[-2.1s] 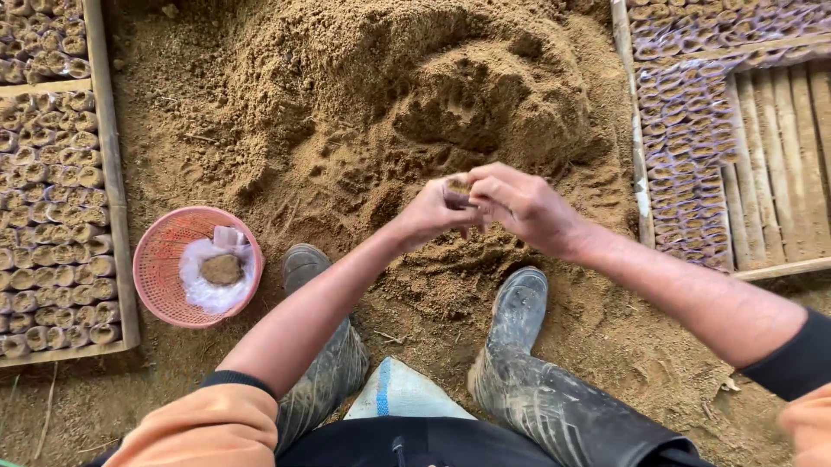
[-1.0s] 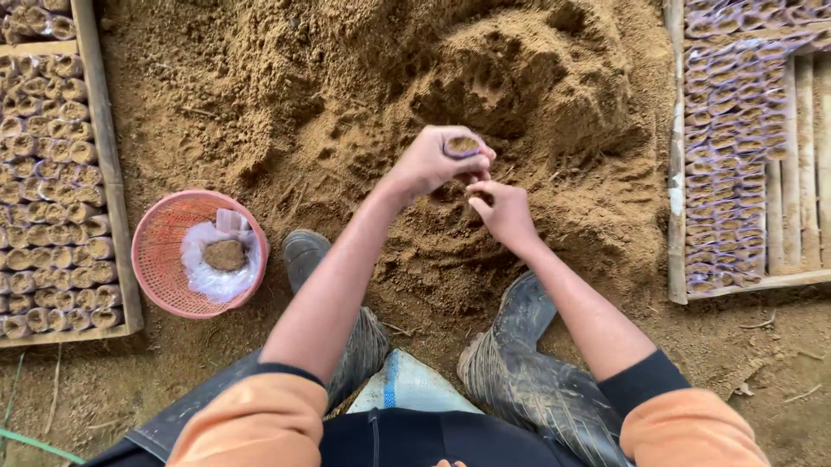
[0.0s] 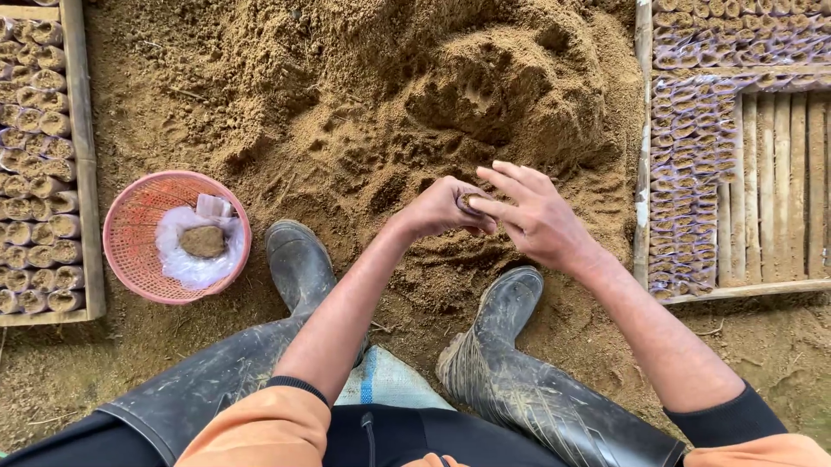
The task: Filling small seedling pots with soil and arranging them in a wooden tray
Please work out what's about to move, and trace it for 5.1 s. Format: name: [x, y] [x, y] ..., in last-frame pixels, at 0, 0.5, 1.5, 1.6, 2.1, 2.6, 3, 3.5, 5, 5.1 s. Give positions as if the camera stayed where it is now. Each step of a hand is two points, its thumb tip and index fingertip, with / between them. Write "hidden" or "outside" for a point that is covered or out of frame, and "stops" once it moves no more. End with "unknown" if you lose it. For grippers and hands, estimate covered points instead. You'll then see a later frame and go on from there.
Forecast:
left hand: [490, 228]/[495, 210] [488, 232]/[495, 219] [483, 234]/[486, 224] [483, 228]/[486, 220] [486, 230]/[488, 220] [483, 226]/[486, 219] [482, 224]/[486, 217] [483, 223]/[489, 217] [477, 223]/[481, 218] [476, 223]/[482, 217]
right hand: [503, 210]/[465, 199] [495, 215]/[459, 207] [491, 213]/[455, 210] [489, 214]/[456, 208] [506, 207]/[468, 211] [493, 206]/[456, 205] [501, 207]/[462, 209] [500, 203]/[467, 206] [487, 204]/[456, 209] [487, 204]/[455, 209]

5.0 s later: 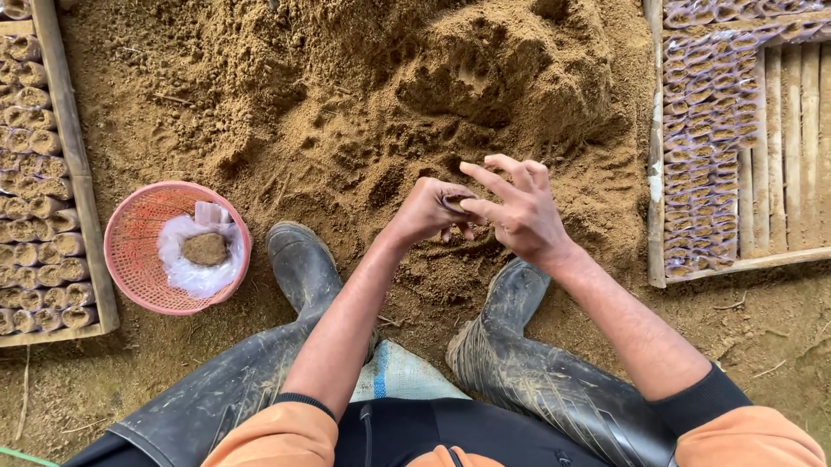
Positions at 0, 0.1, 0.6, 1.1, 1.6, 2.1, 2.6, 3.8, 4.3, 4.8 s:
right hand: [486, 195]/[454, 202] [486, 195]/[453, 202] [498, 190]/[453, 194] [506, 188]/[457, 191] [510, 191]/[466, 196] [506, 188]/[479, 198] [502, 192]/[456, 200] [492, 197]/[443, 200] [492, 196]/[453, 201] [484, 197]/[450, 199]

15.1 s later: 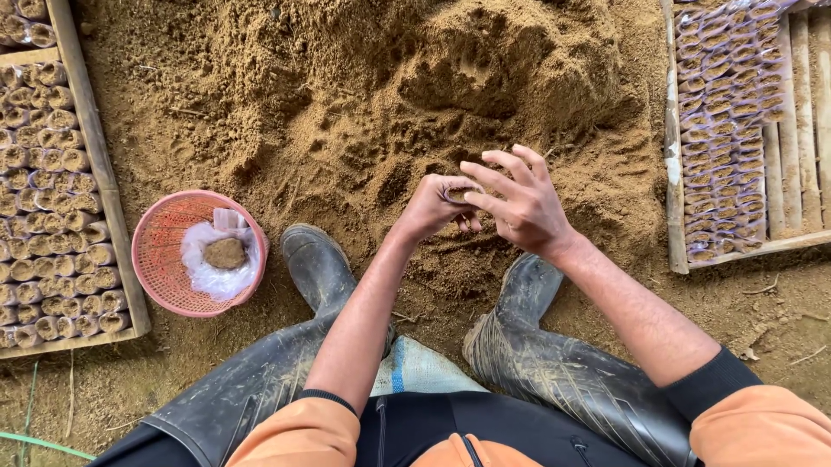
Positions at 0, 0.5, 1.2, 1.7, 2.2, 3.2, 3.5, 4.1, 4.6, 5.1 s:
right hand: [491, 189]/[462, 196] [489, 191]/[450, 193] [476, 197]/[460, 191] [492, 191]/[453, 193] [496, 192]/[447, 191] [490, 192]/[459, 194] [480, 207]/[472, 204] [482, 202]/[482, 194] [491, 189]/[453, 187] [497, 183]/[473, 187]

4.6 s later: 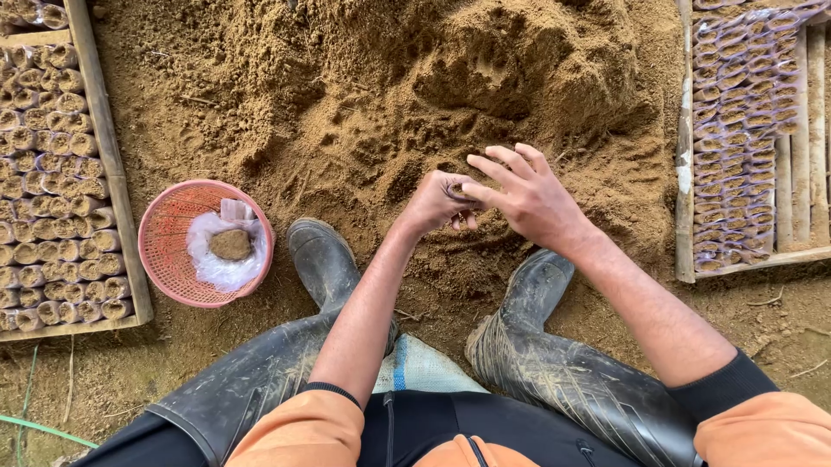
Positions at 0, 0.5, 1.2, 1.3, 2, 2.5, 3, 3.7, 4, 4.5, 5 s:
small soil-filled plastic seedling pot: [462, 192] [467, 192] [460, 191] [460, 191] [461, 190] [464, 180] [468, 189] [543, 183] [596, 170] [829, 132] [804, 137]
left hand: [477, 202]/[483, 197] [481, 202]/[487, 195] [484, 203]/[491, 193] [483, 203]/[491, 193] [483, 204]/[490, 192] [482, 194]/[487, 175] [488, 204]/[481, 148] [566, 218]/[581, 132] [582, 228]/[621, 98] [531, 212]/[514, 200] [444, 261]/[499, 211]
right hand: [503, 189]/[464, 186] [509, 184]/[484, 186] [495, 189]/[455, 186] [486, 194]/[455, 185] [486, 192]/[456, 185] [480, 196]/[468, 160] [460, 203]/[457, 180] [541, 205]/[537, 179] [598, 204]/[595, 177] [812, 153]/[804, 143] [799, 148]/[806, 133]

